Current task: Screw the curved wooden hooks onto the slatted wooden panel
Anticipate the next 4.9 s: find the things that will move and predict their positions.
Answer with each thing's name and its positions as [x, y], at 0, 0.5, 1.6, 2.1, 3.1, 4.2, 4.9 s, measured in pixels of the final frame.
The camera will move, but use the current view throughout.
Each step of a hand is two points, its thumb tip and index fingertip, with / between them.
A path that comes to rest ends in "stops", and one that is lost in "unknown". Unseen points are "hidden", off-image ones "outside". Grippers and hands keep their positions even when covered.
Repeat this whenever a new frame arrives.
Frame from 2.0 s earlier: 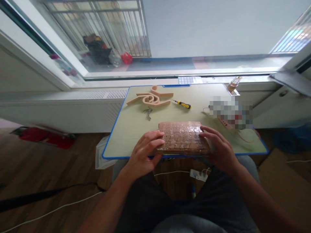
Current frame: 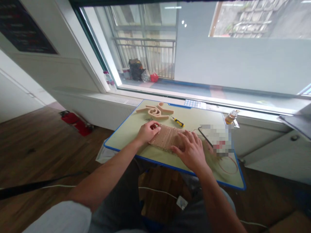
curved wooden hook: [148, 108] [149, 108] [152, 100] [161, 115] [169, 122] [176, 122] [162, 137]
left hand: [160, 128]/[160, 127] [141, 103]/[142, 103] [146, 102]/[145, 101] [157, 109]/[156, 108] [158, 122]/[159, 120] [158, 125]/[161, 126] [155, 125]/[157, 124]
right hand: [173, 147]/[179, 134] [172, 142]/[175, 131] [172, 120]/[172, 117] [163, 125]/[165, 120] [174, 117]/[175, 115] [174, 115]/[174, 111] [161, 124]/[157, 121]

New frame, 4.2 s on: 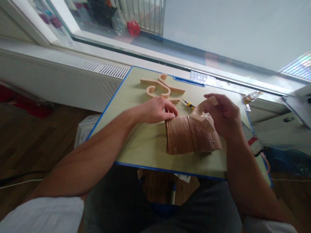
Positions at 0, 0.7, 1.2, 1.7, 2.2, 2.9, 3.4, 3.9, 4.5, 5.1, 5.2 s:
curved wooden hook: [200, 113] [180, 135] [176, 133] [177, 132] [178, 132] [183, 125] [178, 127] [192, 115] [177, 135] stops
left hand: [174, 118]/[178, 119] [170, 118]/[172, 116] [168, 120]/[170, 120] [166, 118]/[170, 119] [166, 120]/[169, 119] [168, 120]/[169, 118] [171, 118]/[172, 113] [173, 124]/[176, 115] [171, 122]/[173, 122] stops
right hand: [205, 104]/[204, 96] [183, 118]/[175, 112] [178, 116]/[171, 111] [180, 115]/[173, 110] [182, 114]/[178, 109] [178, 142]/[189, 136] [181, 147]/[186, 144] [200, 115]/[198, 112] [180, 116]/[172, 111] stops

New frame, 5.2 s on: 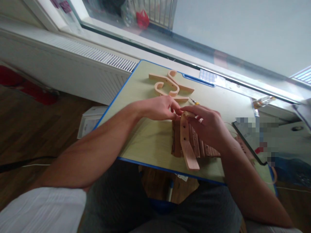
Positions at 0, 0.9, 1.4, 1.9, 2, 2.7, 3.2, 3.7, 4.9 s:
small metal screw: hidden hidden hidden hidden hidden [166, 110] [166, 111] [173, 105] [196, 119]
left hand: [179, 121]/[180, 121] [179, 119]/[181, 121] [159, 100]/[161, 101] [161, 115]/[154, 115] [159, 114]/[155, 116] [162, 113]/[161, 113] [163, 111]/[162, 111] [169, 110]/[169, 109] [198, 122]/[196, 120]
right hand: [191, 118]/[179, 111] [190, 119]/[184, 116] [192, 122]/[187, 111] [203, 118]/[199, 110] [204, 117]/[200, 110] [210, 112]/[205, 107] [208, 112]/[204, 108] [212, 110]/[207, 108] [198, 121]/[197, 118]

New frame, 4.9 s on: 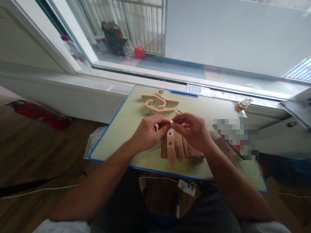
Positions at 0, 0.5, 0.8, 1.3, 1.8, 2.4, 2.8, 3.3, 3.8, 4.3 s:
yellow and black screwdriver: [181, 112] [181, 112] [181, 112] [181, 112] [181, 112] [181, 112] [181, 112] [185, 111] [192, 114] [180, 123]
small metal screw: [170, 124] [170, 131] [168, 133] [168, 134] [168, 133] [168, 133] [169, 133] stops
left hand: [172, 126]/[172, 125] [171, 139]/[172, 132] [171, 141]/[171, 133] [171, 142]/[171, 129] [170, 142]/[170, 131] [170, 142]/[170, 131] [171, 142]/[170, 131] [171, 142]/[170, 131] [171, 137]/[172, 132] [171, 135]/[171, 134]
right hand: [172, 125]/[172, 123] [174, 132]/[173, 131] [171, 133]/[171, 134] [171, 134]/[169, 135] [171, 134]/[169, 135] [172, 134]/[169, 136] [176, 135]/[173, 130] [185, 116]/[187, 116] [189, 116]/[189, 114] [184, 124]/[181, 125]

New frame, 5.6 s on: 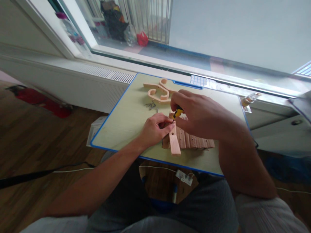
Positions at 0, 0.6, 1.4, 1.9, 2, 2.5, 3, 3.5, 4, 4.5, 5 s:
right hand: [180, 117]/[173, 112] [176, 113]/[173, 112] [180, 114]/[178, 112] [177, 113]/[179, 110] [177, 113]/[178, 109] [176, 116]/[176, 109] [176, 111]/[179, 109] [183, 114]/[178, 110] [185, 117]/[180, 113] [184, 117]/[177, 115] [177, 112]/[178, 110]

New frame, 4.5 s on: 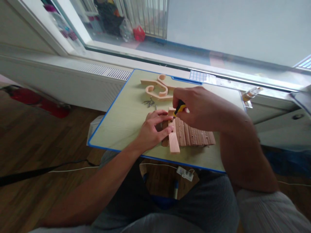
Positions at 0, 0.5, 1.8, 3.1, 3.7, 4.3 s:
right hand: [183, 113]/[176, 111] [175, 109]/[177, 106] [181, 110]/[177, 106] [177, 110]/[176, 107] [184, 113]/[177, 110] [180, 113]/[176, 108]

